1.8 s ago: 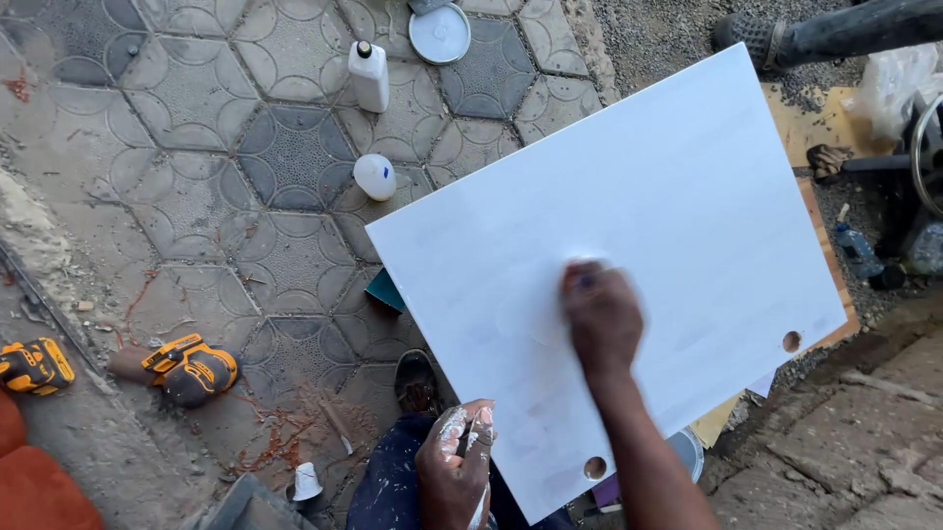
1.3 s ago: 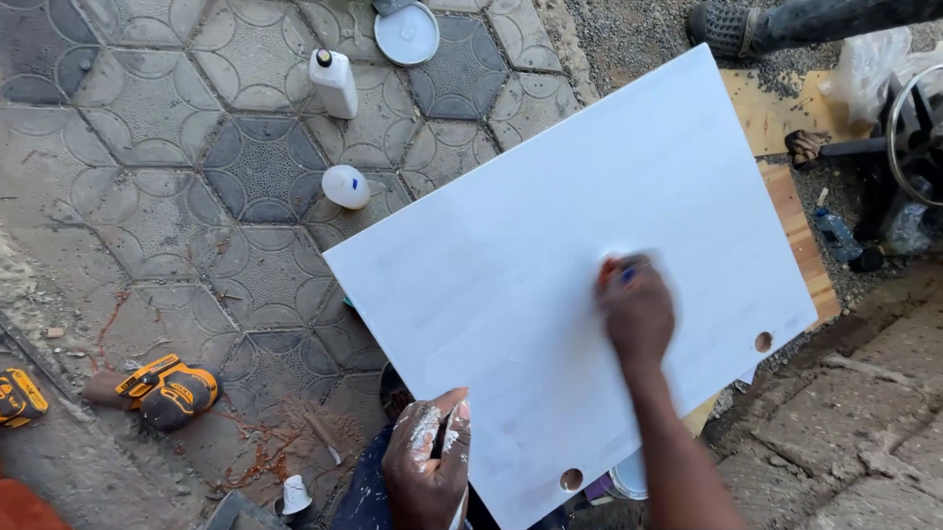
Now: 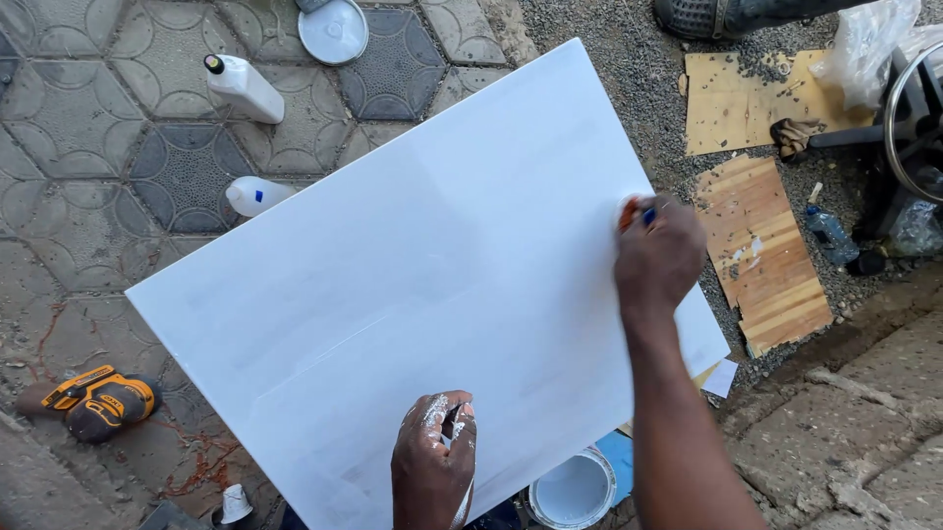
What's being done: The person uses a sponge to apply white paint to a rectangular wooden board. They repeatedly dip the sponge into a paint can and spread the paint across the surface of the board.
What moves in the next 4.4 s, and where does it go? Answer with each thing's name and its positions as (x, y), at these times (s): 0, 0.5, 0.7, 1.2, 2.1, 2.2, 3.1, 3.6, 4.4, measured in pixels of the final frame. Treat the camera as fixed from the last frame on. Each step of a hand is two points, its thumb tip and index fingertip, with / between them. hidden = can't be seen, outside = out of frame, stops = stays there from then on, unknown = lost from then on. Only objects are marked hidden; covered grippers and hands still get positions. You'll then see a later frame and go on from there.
round orange sponge applicator with blue handle: (635, 215) (403, 329) (259, 399) (379, 324) (346, 308) (278, 344) (578, 502) (561, 454) (552, 471)
left hand: (463, 413)/(470, 404) (343, 455)/(352, 444) (220, 502)/(240, 484) (290, 467)/(303, 449) (300, 433)/(277, 393) (238, 458)/(218, 420) outside outside outside
right hand: (639, 210)/(644, 213) (404, 323)/(423, 333) (259, 395)/(278, 391) (382, 333)/(378, 329) (343, 299)/(369, 308) (272, 345)/(296, 345) (578, 506)/(581, 489) (560, 458)/(558, 456) (568, 475)/(568, 483)

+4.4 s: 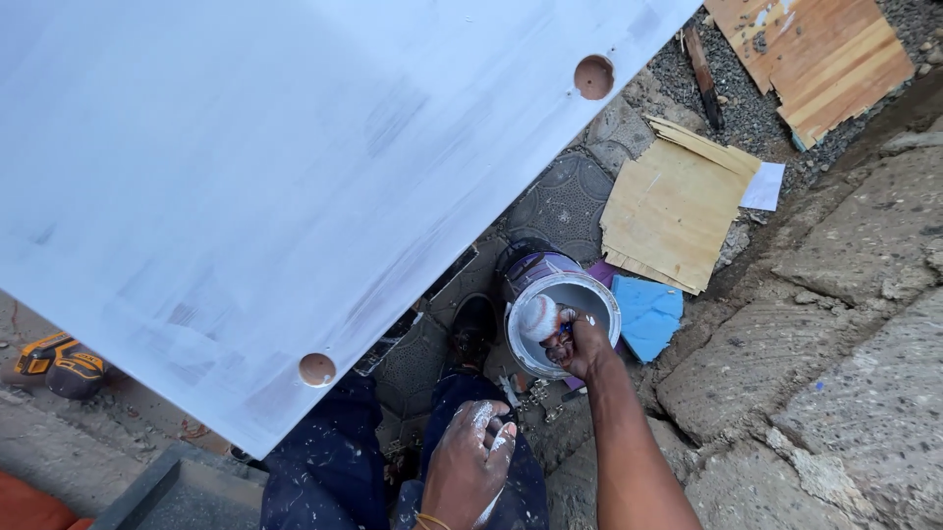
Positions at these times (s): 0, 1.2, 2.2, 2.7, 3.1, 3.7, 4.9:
round orange sponge applicator with blue handle: (542, 319) (233, 255) (218, 273) outside (343, 119) (112, 343) (203, 225)
left hand: (511, 429)/(507, 412) outside/(51, 399) outside (163, 160)/(199, 162) outside outside outside
right hand: (563, 320)/(563, 327) (212, 256)/(238, 270) (201, 295)/(217, 280) outside (335, 102)/(360, 121) (107, 386)/(88, 356) (195, 248)/(206, 230)

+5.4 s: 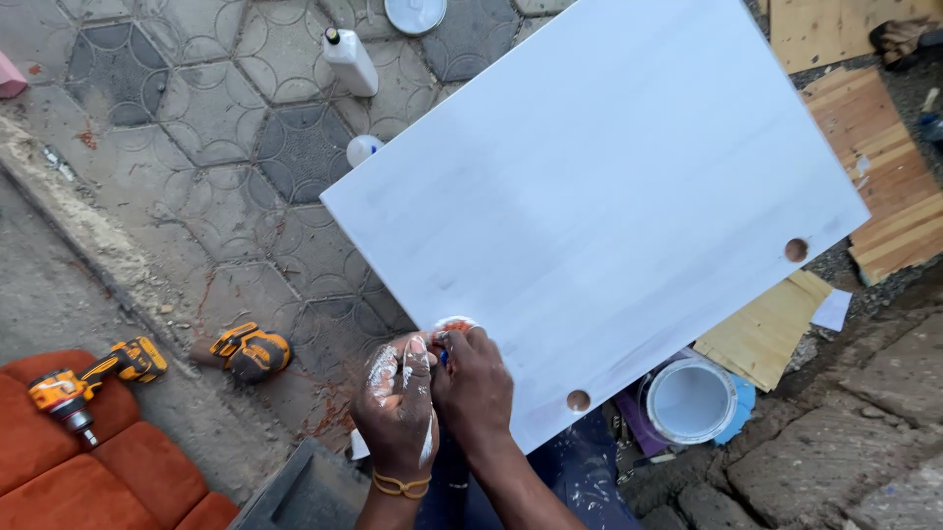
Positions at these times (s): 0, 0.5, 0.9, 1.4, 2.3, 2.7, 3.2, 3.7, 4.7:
round orange sponge applicator with blue handle: (454, 334) (693, 164) (836, 49) (879, 180) (553, 418) (690, 410) (672, 373) (669, 375) (695, 398)
left hand: (416, 342)/(433, 338) (589, 263)/(594, 268) (710, 250)/(709, 254) (761, 308)/(756, 314) (557, 419)/(553, 437) (657, 494)/(652, 439) (677, 470)/(659, 416) (673, 463)/(650, 412) (646, 464)/(626, 405)
right hand: (437, 351)/(442, 338) (693, 179)/(702, 155) (845, 40)/(847, 37) (879, 159)/(884, 166) (555, 420)/(569, 417) (690, 416)/(695, 405) (667, 376)/(667, 374) (671, 383)/(669, 372) (718, 408)/(676, 398)

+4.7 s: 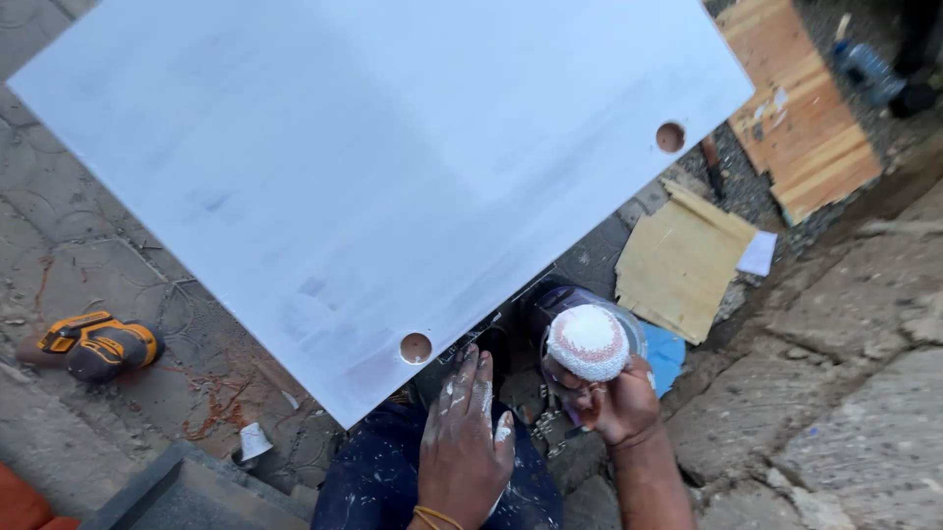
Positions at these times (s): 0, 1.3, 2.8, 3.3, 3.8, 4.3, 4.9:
round orange sponge applicator with blue handle: (586, 344) (512, 252) (462, 282) (679, 79) (291, 342) (586, 136) (544, 145)
left hand: (513, 425)/(485, 353) (513, 428)/(467, 356) (449, 322)/(461, 304) (502, 247)/(503, 241) (251, 339)/(258, 315) (425, 240)/(429, 218) (283, 205)/(286, 199)
right hand: (611, 353)/(566, 348) (507, 247)/(519, 258) (457, 300)/(462, 278) (688, 65)/(705, 76) (313, 370)/(308, 348) (593, 151)/(588, 132) (548, 131)/(567, 141)

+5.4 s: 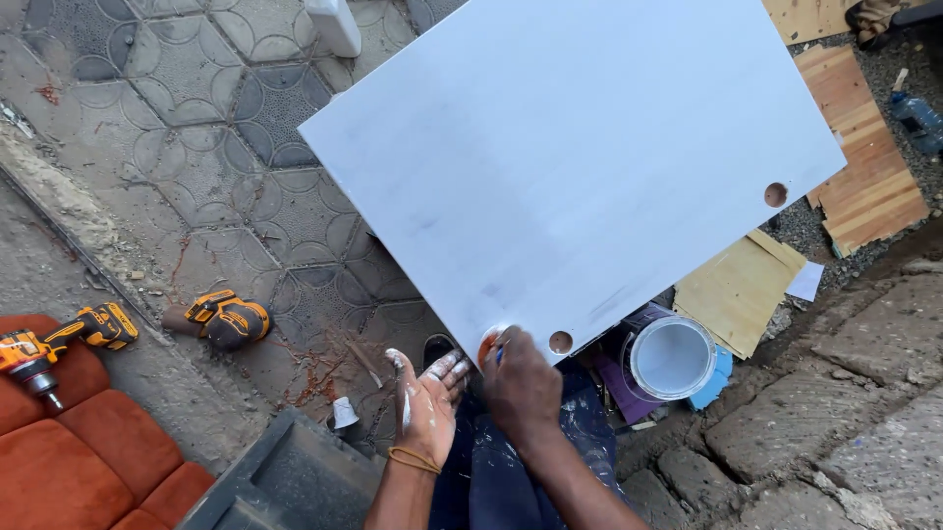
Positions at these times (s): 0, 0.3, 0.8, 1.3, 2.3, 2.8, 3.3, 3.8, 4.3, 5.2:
round orange sponge applicator with blue handle: (495, 346) (471, 406) (656, 414) (657, 365) (661, 335) (658, 351) (663, 365) (659, 344) (594, 315) (664, 267)
left hand: (396, 354)/(465, 346) (380, 391)/(452, 376) (580, 415)/(589, 418) (609, 350)/(622, 357) (610, 342)/(614, 338) (617, 352)/(621, 346) (617, 360)/(618, 352) (579, 415)/(589, 413) (543, 422)/(552, 406) (617, 304)/(586, 269)
right hand: (491, 348)/(505, 348) (478, 390)/(489, 392) (653, 418)/(647, 413) (669, 374)/(661, 369) (657, 337)/(653, 335) (674, 351)/(676, 352) (676, 346)/(663, 345) (692, 348)/(667, 334) (601, 306)/(603, 298) (670, 259)/(667, 276)

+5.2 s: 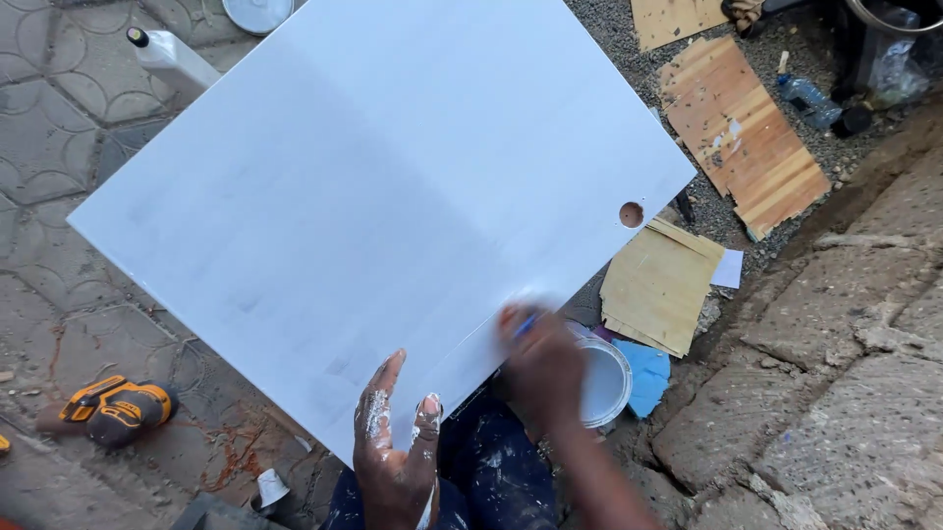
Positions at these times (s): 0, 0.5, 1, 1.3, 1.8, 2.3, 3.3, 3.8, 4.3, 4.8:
round orange sponge applicator with blue handle: (516, 322) (673, 159) (417, 414) (375, 484) (366, 434) (245, 407) (305, 474) (578, 448) (574, 359) (573, 359)
left hand: (428, 397)/(399, 356) (453, 360)/(427, 328) (359, 420)/(347, 382) (247, 496)/(262, 449) (255, 495)/(352, 462) (250, 497)/(349, 453) outside/(356, 494) (489, 496)/(490, 469) (582, 440)/(555, 409) (574, 445)/(548, 412)
right hand: (519, 314)/(522, 331) (670, 155)/(673, 151) (415, 408)/(432, 417) (371, 483)/(377, 472) (348, 440)/(361, 433) (234, 413)/(260, 417) (297, 511)/(318, 502) (576, 445)/(579, 430) (574, 367)/(575, 368) (572, 365)/(569, 359)

